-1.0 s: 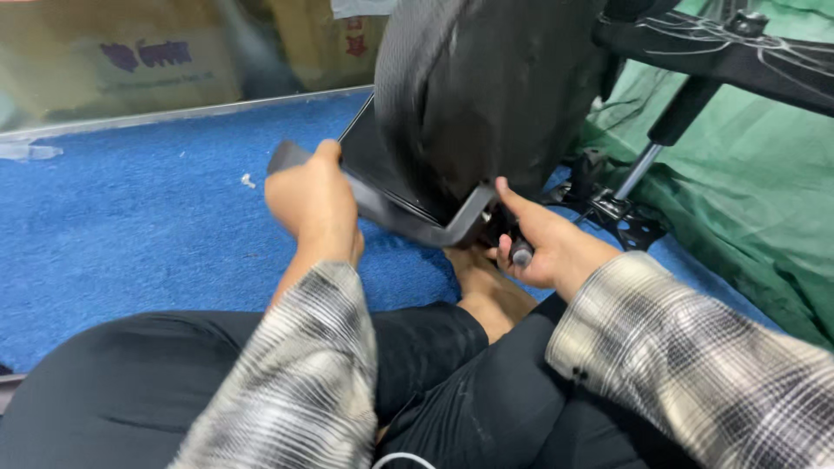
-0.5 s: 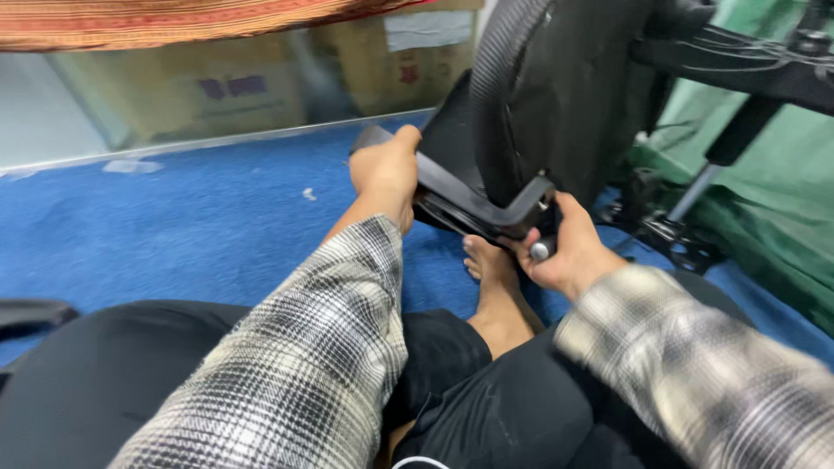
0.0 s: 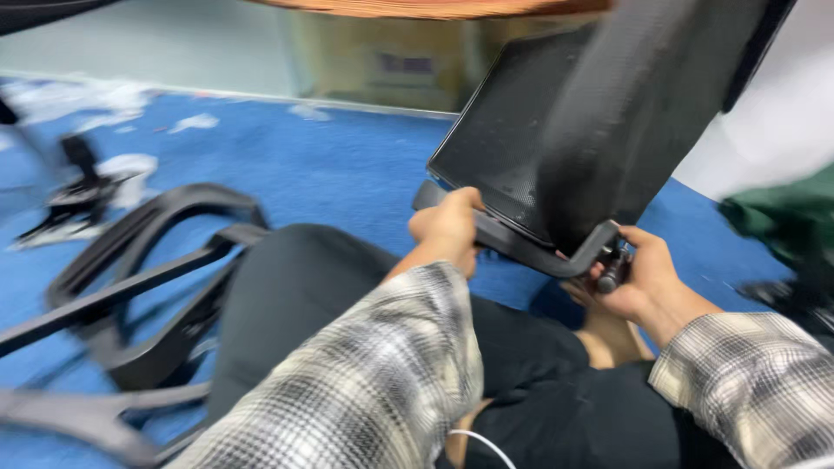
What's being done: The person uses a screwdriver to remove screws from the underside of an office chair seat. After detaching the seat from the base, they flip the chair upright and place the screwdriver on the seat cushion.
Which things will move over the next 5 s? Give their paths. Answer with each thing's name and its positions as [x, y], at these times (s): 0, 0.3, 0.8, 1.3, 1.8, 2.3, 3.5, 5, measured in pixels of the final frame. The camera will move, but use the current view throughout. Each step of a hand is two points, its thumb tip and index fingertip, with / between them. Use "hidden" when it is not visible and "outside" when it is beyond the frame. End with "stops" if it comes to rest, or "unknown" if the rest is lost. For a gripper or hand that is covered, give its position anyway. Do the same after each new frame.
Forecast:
black office chair seat with backrest and armrests: [586, 143] [526, 131] [539, 127] [611, 163] [621, 167] [565, 153] [540, 172] [491, 195]
red and black screwdriver: [614, 267] [551, 249] [571, 262] [586, 309] [608, 268] [626, 234] [706, 245] [596, 306]
left hand: [476, 202]/[465, 213] [417, 175]/[412, 193] [481, 198]/[469, 195] [513, 196]/[504, 162] [521, 232]/[508, 201] [483, 185]/[451, 111] [440, 199]/[424, 152] [389, 218]/[355, 237]
right hand: [618, 231]/[601, 241] [555, 205]/[544, 218] [570, 209]/[559, 224] [609, 240]/[567, 261] [644, 217]/[617, 222] [675, 176]/[641, 197] [712, 208]/[670, 205] [557, 280]/[551, 294]

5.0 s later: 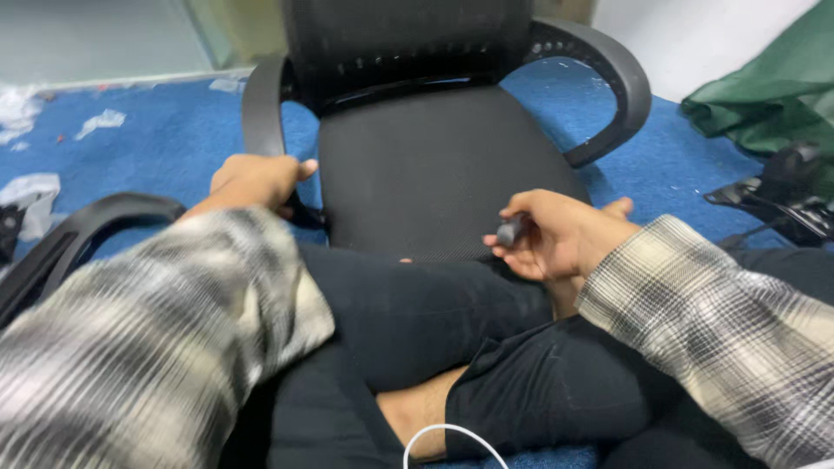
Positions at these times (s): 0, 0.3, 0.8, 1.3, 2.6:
black office chair seat with backrest and armrests: [430, 128] [431, 122] [453, 121] [453, 113] [453, 113]
red and black screwdriver: [512, 231] [506, 170] [509, 178] [500, 163] [500, 163]
left hand: [313, 169]/[282, 195] [321, 156]/[279, 184] [346, 163]/[326, 193] [401, 168]/[370, 121] [454, 256]/[439, 205]
right hand: [509, 211]/[504, 227] [506, 200]/[512, 191] [522, 200]/[522, 181] [511, 216]/[512, 167] [502, 260]/[521, 201]

